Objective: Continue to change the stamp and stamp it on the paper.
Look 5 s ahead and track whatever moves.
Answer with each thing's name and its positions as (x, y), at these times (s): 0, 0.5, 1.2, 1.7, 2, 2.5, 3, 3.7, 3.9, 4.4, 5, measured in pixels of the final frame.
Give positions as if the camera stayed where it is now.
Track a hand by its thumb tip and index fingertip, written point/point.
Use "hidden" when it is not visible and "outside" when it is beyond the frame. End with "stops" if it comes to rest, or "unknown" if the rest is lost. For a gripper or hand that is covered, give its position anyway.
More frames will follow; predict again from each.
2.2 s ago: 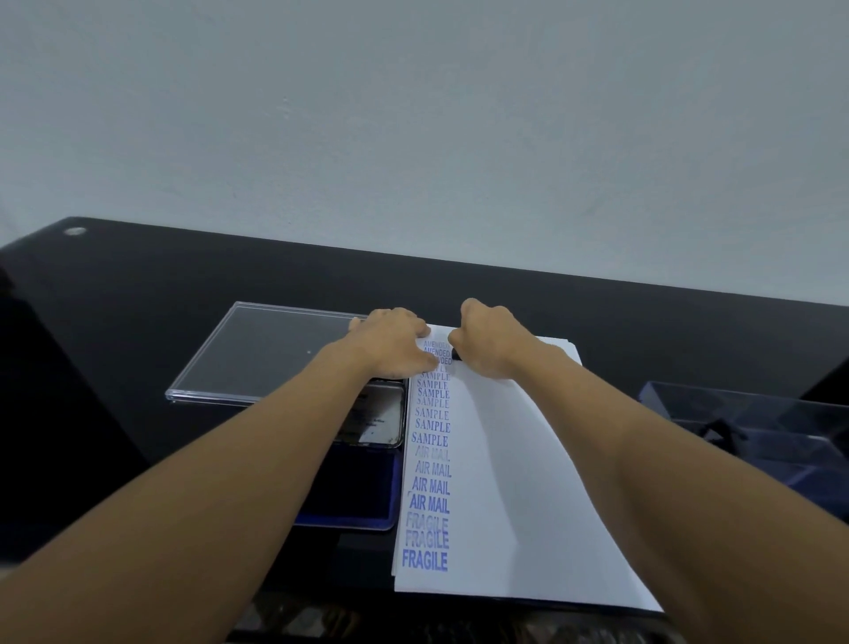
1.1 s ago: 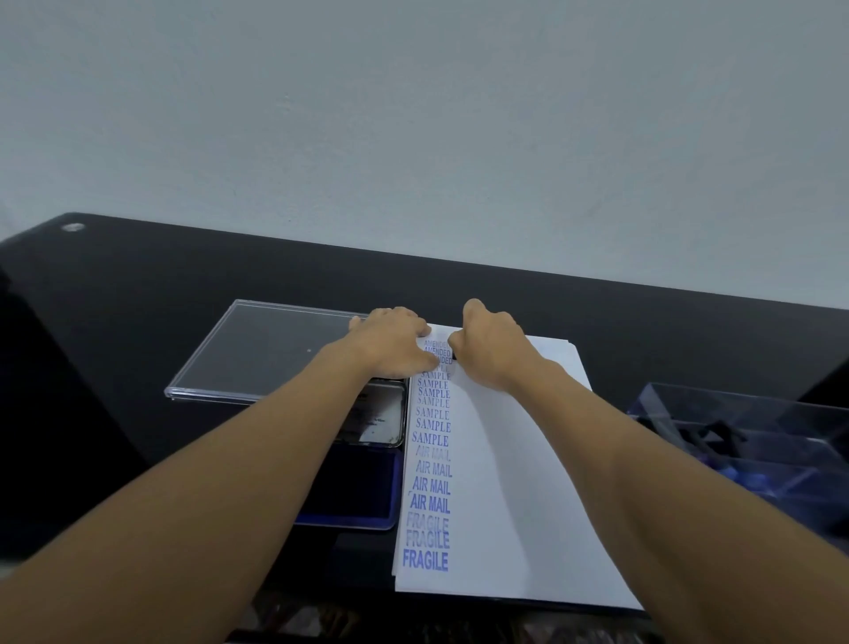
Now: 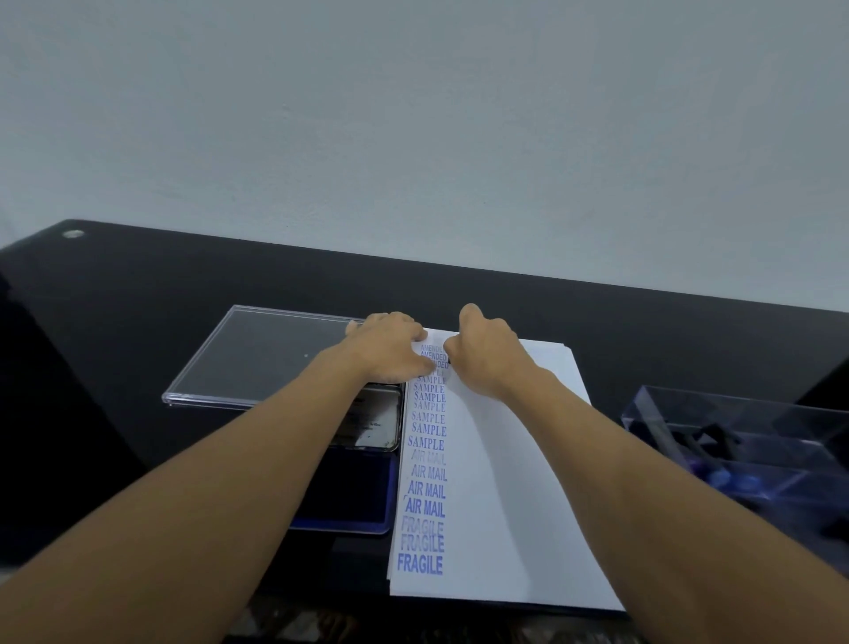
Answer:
black rubber stamp with blue handle: (451, 360) (452, 359) (459, 351) (522, 331) (456, 367) (368, 450) hidden hidden hidden hidden hidden
left hand: (433, 361)/(425, 336) (432, 361)/(423, 339) (402, 332)/(402, 302) (331, 347)/(332, 307) (281, 391)/(284, 349) (257, 434)/(269, 391) (262, 438)/(269, 394) (262, 440)/(271, 403) stops
right hand: (457, 337)/(467, 339) (452, 332)/(464, 335) (466, 329)/(476, 333) (528, 313)/(550, 320) (461, 360)/(469, 357) (365, 418)/(383, 426) (347, 436)/(363, 442) (339, 443)/(352, 441) (335, 442)/(352, 440) (331, 449)/(344, 443) (332, 448)/(345, 443)

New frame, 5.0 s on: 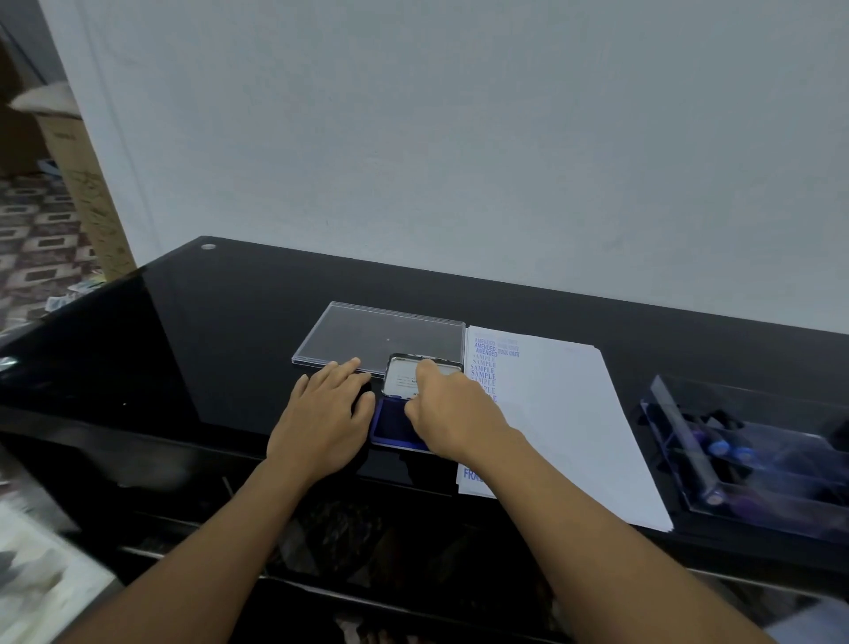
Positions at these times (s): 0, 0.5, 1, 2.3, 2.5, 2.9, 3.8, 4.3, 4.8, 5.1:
left hand: (366, 391)/(368, 371) (366, 390)/(369, 372) (366, 391)/(369, 374) (366, 391)/(370, 373) (366, 390)/(369, 372) (367, 391)/(370, 373) (364, 385)/(366, 359) (389, 351)/(388, 322) (450, 316)/(448, 296) (472, 332)/(469, 333)
right hand: (418, 393)/(427, 391) (419, 392)/(429, 390) (424, 390)/(434, 391) (423, 389)/(433, 390) (415, 397)/(424, 392) (420, 391)/(430, 391) (425, 387)/(436, 390) (433, 386)/(443, 389) (535, 347)/(538, 349) (537, 332)/(541, 339)

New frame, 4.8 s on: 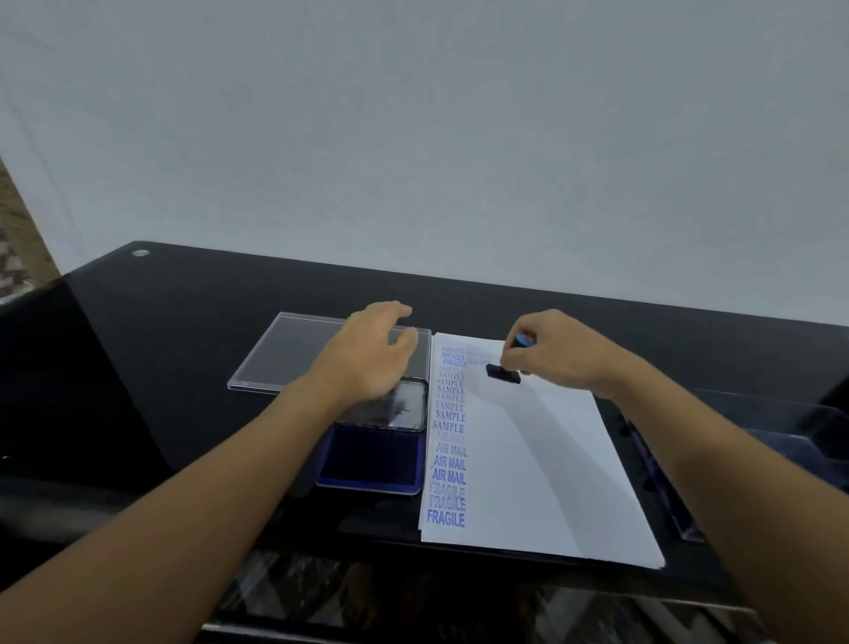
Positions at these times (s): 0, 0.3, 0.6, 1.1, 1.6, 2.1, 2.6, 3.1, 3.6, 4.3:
black rubber stamp with blue handle: (507, 367) (511, 357) (491, 355) (478, 359) (474, 363) stops
left hand: (410, 329)/(408, 304) (438, 343)/(435, 343) (442, 352)/(445, 329) (442, 357)/(445, 337) stops
right hand: (506, 360)/(510, 361) (508, 340)/(513, 348) (487, 339)/(494, 344) (473, 345)/(481, 347) stops

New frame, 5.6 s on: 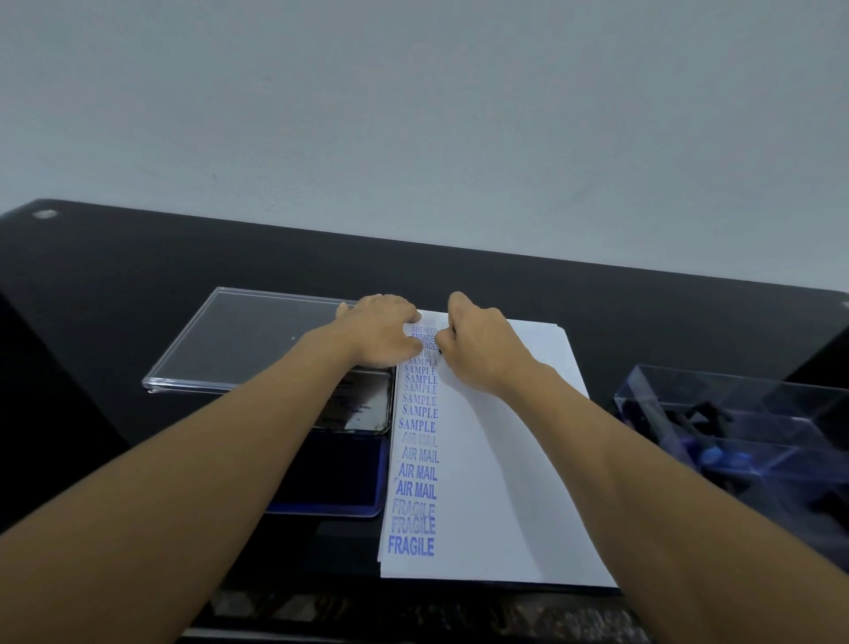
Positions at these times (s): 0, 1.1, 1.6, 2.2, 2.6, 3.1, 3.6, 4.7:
black rubber stamp with blue handle: (440, 351) (441, 348) (442, 348) (536, 302) (568, 337) (572, 407) (777, 432) (791, 451)
left hand: (417, 340)/(417, 311) (416, 341)/(416, 312) (418, 341)/(416, 310) (411, 290)/(411, 261) (389, 298)/(386, 263) (407, 343)/(405, 306) (617, 399)/(608, 357) (729, 411)/(731, 380)
right hand: (448, 326)/(460, 329) (449, 325)/(461, 327) (449, 325)/(461, 328) (535, 278)/(541, 289) (587, 297)/(575, 315) (588, 381)/(578, 396) (760, 426)/(751, 435) (811, 426)/(790, 431)

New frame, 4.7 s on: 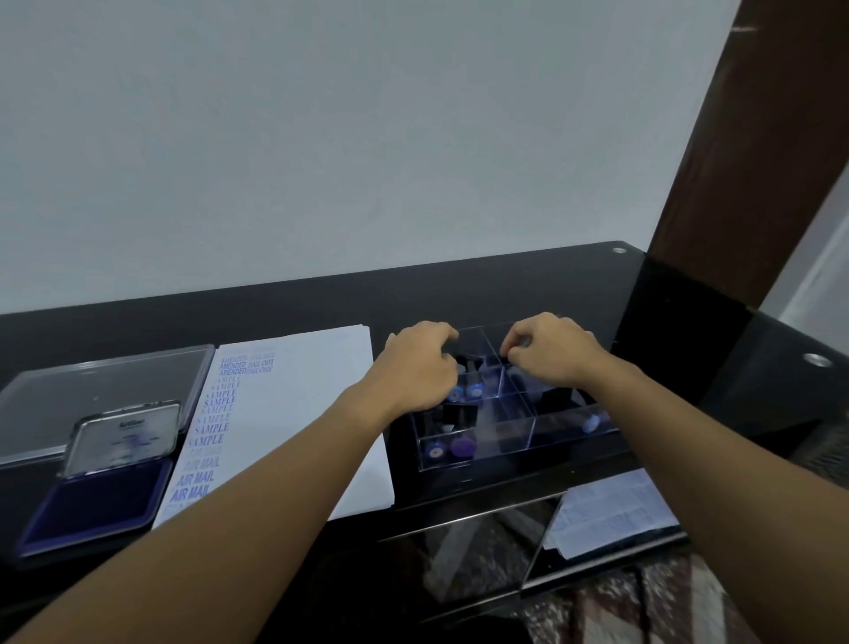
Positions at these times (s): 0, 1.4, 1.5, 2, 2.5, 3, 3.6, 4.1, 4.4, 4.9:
black rubber stamp with blue handle: hidden (553, 399) (551, 399) (543, 378) (434, 331) (252, 391) (113, 436) (37, 465) (41, 469) hidden
left hand: (442, 355)/(455, 332) (516, 385)/(515, 368) (510, 382)/(511, 356) (457, 358)/(461, 326) (296, 355)/(304, 319) (66, 427)/(80, 388) outside/(19, 446) (1, 496)/(14, 449) (2, 502)/(18, 453) outside/(19, 460)
right hand: (513, 350)/(501, 358) (568, 400)/(572, 378) (566, 403)/(571, 378) (553, 381)/(569, 376) (445, 325)/(473, 337) (252, 373)/(265, 372) (78, 446)/(120, 445) (29, 462)/(38, 477) (30, 465)/(51, 477) (23, 470)/(54, 473)

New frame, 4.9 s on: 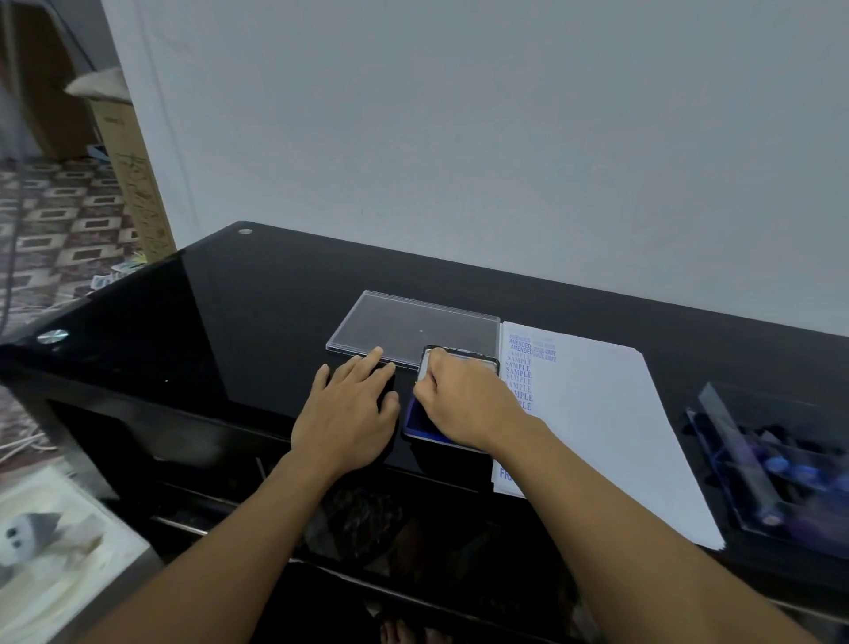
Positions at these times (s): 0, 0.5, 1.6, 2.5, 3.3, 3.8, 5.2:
left hand: (390, 387)/(392, 360) (391, 389)/(390, 361) (392, 388)/(391, 360) (392, 389)/(392, 360) (392, 388)/(390, 358) (392, 389)/(391, 359) (509, 330)/(508, 322)
right hand: (424, 373)/(440, 384) (424, 371)/(438, 382) (425, 368)/(438, 379) (425, 376)/(438, 384) (426, 376)/(440, 385) (425, 375)/(437, 383) (555, 322)/(555, 337)

